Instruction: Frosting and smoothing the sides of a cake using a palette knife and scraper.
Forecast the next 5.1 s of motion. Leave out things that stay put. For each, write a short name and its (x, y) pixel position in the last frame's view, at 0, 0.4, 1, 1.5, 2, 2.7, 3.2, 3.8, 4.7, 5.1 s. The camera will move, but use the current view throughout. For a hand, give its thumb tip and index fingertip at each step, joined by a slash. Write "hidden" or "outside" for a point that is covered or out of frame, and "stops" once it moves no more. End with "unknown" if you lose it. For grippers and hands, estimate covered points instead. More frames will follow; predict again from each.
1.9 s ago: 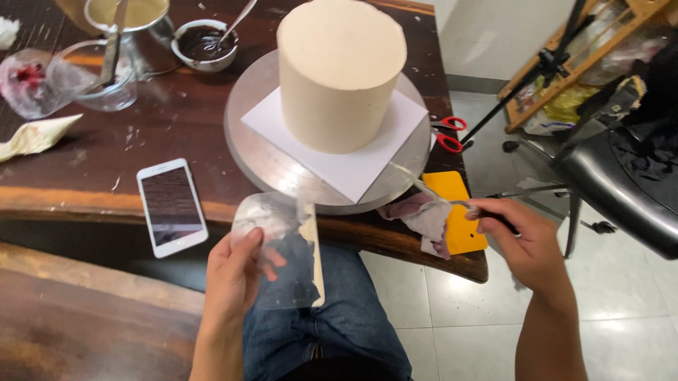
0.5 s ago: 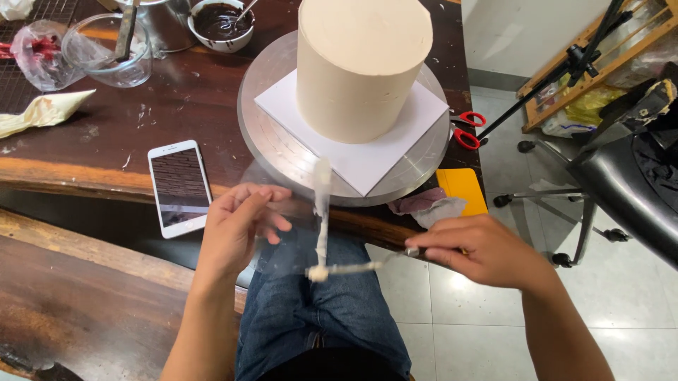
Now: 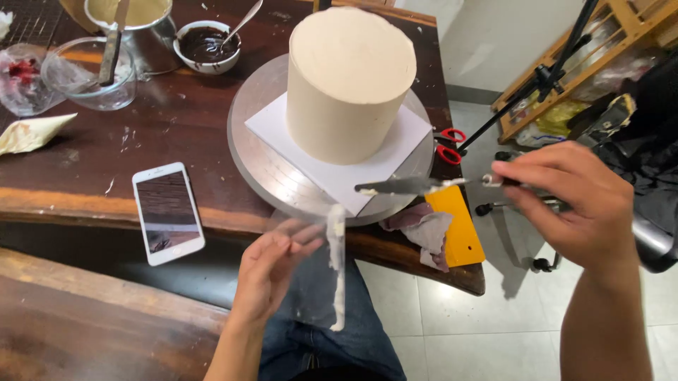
cream-frosted round cake: (350, 85) (350, 85) (350, 85) (350, 85) (350, 85) (350, 85) (350, 85) (363, 78) (369, 71) (369, 71)
round metal turntable: (331, 143) (331, 143) (331, 143) (331, 143) (331, 143) (331, 143) (331, 143) (341, 141) (347, 136) (347, 136)
white square cake board: (340, 138) (340, 138) (340, 138) (340, 138) (340, 138) (340, 138) (340, 138) (349, 134) (352, 128) (352, 128)
small offset palette knife: (466, 181) (444, 143) (443, 137) (448, 132) (439, 136) (438, 132) (434, 140) (485, 132) (448, 147) (447, 151)
clear plastic scraper: (309, 267) (294, 248) (291, 243) (290, 242) (296, 249) (297, 252) (297, 251) (292, 242) (299, 218) (304, 218)
left hand: (285, 241)/(292, 257) (266, 232)/(274, 246) (260, 231)/(269, 243) (259, 230)/(268, 242) (271, 235)/(278, 249) (272, 239)/(281, 251) (270, 239)/(278, 251) (259, 232)/(269, 243) (247, 220)/(264, 228) (250, 220)/(265, 229)
right hand: (502, 191)/(501, 167) (476, 153)/(473, 152) (470, 151)/(468, 153) (482, 149)/(480, 152) (474, 150)/(471, 154) (476, 152)/(471, 151) (473, 157)/(464, 157) (509, 153)/(513, 152) (448, 161)/(448, 150) (452, 179)/(481, 154)

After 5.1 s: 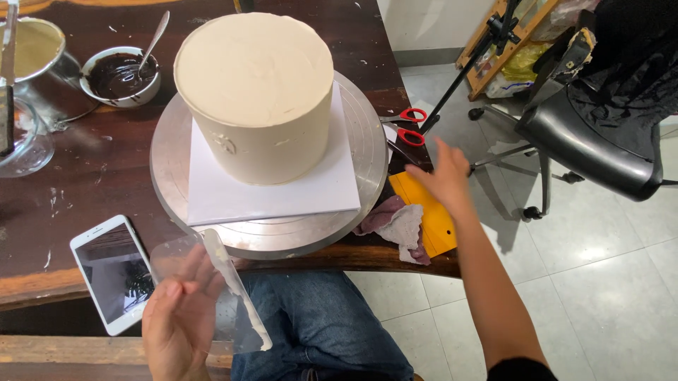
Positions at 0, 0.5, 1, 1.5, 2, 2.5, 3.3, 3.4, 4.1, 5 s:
cream-frosted round cake: (257, 98) (257, 98) (257, 98) (257, 98) (257, 98) (257, 98) (247, 113) (248, 112) (258, 105) (257, 99)
white square cake board: (271, 158) (271, 158) (271, 158) (271, 158) (271, 158) (271, 158) (252, 174) (252, 173) (257, 161) (255, 149)
clear plastic scraper: (212, 293) (254, 315) (385, 215) (387, 168) (387, 168) hidden hidden hidden hidden hidden
yellow scraper with clear blade: (429, 214) (428, 221) (440, 216) (496, 209) (462, 241) (462, 208) (337, 156) (335, 156) (343, 136) (357, 126)
grey-purple wiping cloth: (397, 226) (397, 226) (397, 226) (398, 229) (404, 224) (394, 250) stops
left hand: (177, 286)/(194, 292) (214, 296)/(226, 300) (350, 202)/(365, 205) (407, 234)/(392, 211) (414, 233)/(415, 220) (386, 261)/(369, 242) (308, 269)/(310, 254) (305, 270)/(308, 255) (206, 263)/(214, 241) (183, 266)/(185, 227)
right hand: (411, 171)/(435, 139) (430, 213)/(449, 197) (437, 219)/(444, 202) (503, 210)/(512, 203) (475, 245)/(479, 231) (453, 220)/(496, 187) (366, 174)/(388, 148) (366, 172)/(387, 149) (376, 163)/(398, 137) (387, 158)/(410, 133)

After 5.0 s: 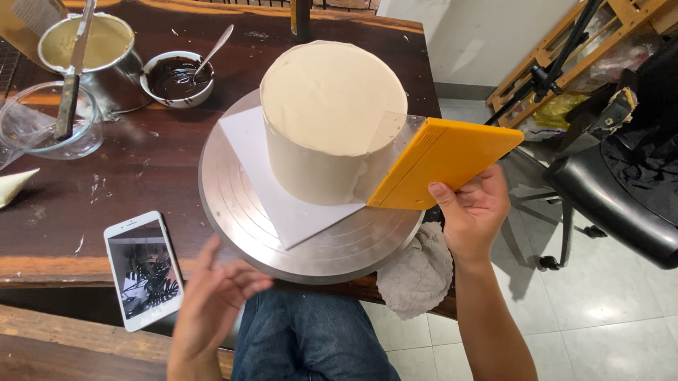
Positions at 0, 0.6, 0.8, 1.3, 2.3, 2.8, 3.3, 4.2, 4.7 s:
white square cake board: (314, 166) (317, 173) (319, 174) (320, 178) (308, 180) (312, 171) (316, 165) (329, 172) (318, 175)
left hand: (222, 270)/(227, 232) (206, 263)/(214, 221) (178, 253)/(178, 213) (166, 252)/(177, 210) (163, 256)/(180, 212) (159, 257)/(187, 219) (157, 255)/(179, 214) (150, 251)/(177, 211) (156, 251)/(176, 210)
right hand: (435, 188)/(463, 167) (439, 187)/(466, 167) (442, 185)/(468, 166) (441, 183)/(467, 162) (439, 176)/(467, 156) (440, 176)/(466, 157) (438, 179)/(465, 157) (444, 179)/(472, 160) (445, 174)/(470, 155)

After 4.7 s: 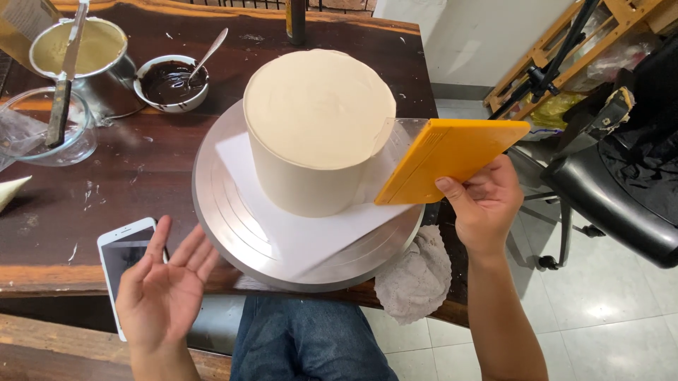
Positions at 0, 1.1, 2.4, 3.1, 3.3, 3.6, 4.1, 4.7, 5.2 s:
white square cake board: (316, 180) (303, 175) (314, 187) (308, 188) (303, 184) (304, 178) (307, 171) (313, 177) (320, 182)
left hand: (150, 259)/(171, 217) (177, 260)/(208, 221) (188, 261)/(212, 235) (178, 263)/(209, 225) (155, 259)/(176, 217) (165, 266)/(192, 219) (164, 261)/(186, 217) (154, 255)/(175, 216) (131, 262)/(154, 212)

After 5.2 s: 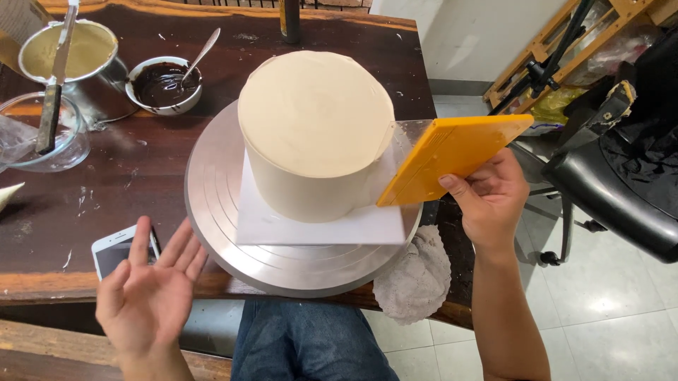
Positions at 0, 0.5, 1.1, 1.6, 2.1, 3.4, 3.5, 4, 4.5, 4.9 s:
cream-frosted round cake: (315, 135) (313, 132) (311, 145) (311, 145) (311, 145) (311, 145) (311, 145) (311, 145) (311, 145) (317, 151)
small offset palette knife: hidden hidden (442, 198) (442, 198) (432, 178) (410, 276) (403, 282) (378, 312) (380, 368) (464, 252)
yellow scraper with clear blade: (448, 159) (478, 145) (471, 300) (317, 295) (275, 289) (220, 333) (219, 335) (210, 329) (190, 295) (252, 335)
left hand: (128, 266)/(150, 214) (175, 268)/(198, 221) outside/(315, 315) (302, 339)/(306, 320) (247, 309)/(252, 286) (182, 328)/(206, 313) (180, 327)/(204, 311) (170, 321)/(194, 306) (141, 304)/(164, 274) (223, 317)/(248, 290)
right hand: (445, 177)/(471, 156) (471, 170)/(501, 153) (462, 314)/(474, 321) (423, 313)/(436, 276) (448, 193)/(439, 172) (454, 281)/(441, 268) (442, 284)/(427, 271) (419, 303)/(406, 293) (425, 337)/(408, 328) (499, 265)/(505, 242)

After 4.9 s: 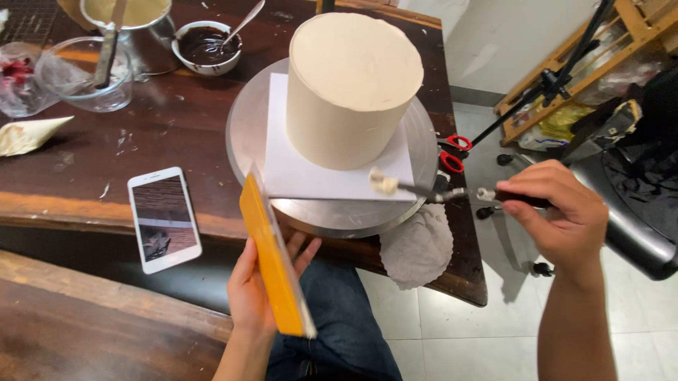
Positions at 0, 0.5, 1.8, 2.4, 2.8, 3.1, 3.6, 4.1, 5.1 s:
small offset palette knife: (468, 193) (446, 153) (476, 151) (505, 152) (470, 151) (449, 143) (468, 139) (458, 162) (439, 193)
yellow scraper with clear blade: (273, 257) (263, 255) (226, 227) (225, 227) (231, 232) (225, 231) (210, 220) (210, 220) (334, 267)
left hand: (249, 239)/(273, 218) (238, 234)/(262, 210) (203, 219)/(221, 186) (202, 216)/(222, 185) (208, 221)/(225, 194) (200, 220)/(219, 192) (186, 212)/(205, 180) (187, 212)/(202, 178) (296, 278)/(305, 248)
right hand: (497, 208)/(504, 187) (471, 168)/(482, 163) (490, 166)/(508, 162) (514, 175)/(534, 169) (483, 169)/(497, 165) (466, 157)/(478, 153) (481, 154)/(498, 152) (464, 197)/(470, 172) (344, 308)/(349, 276)

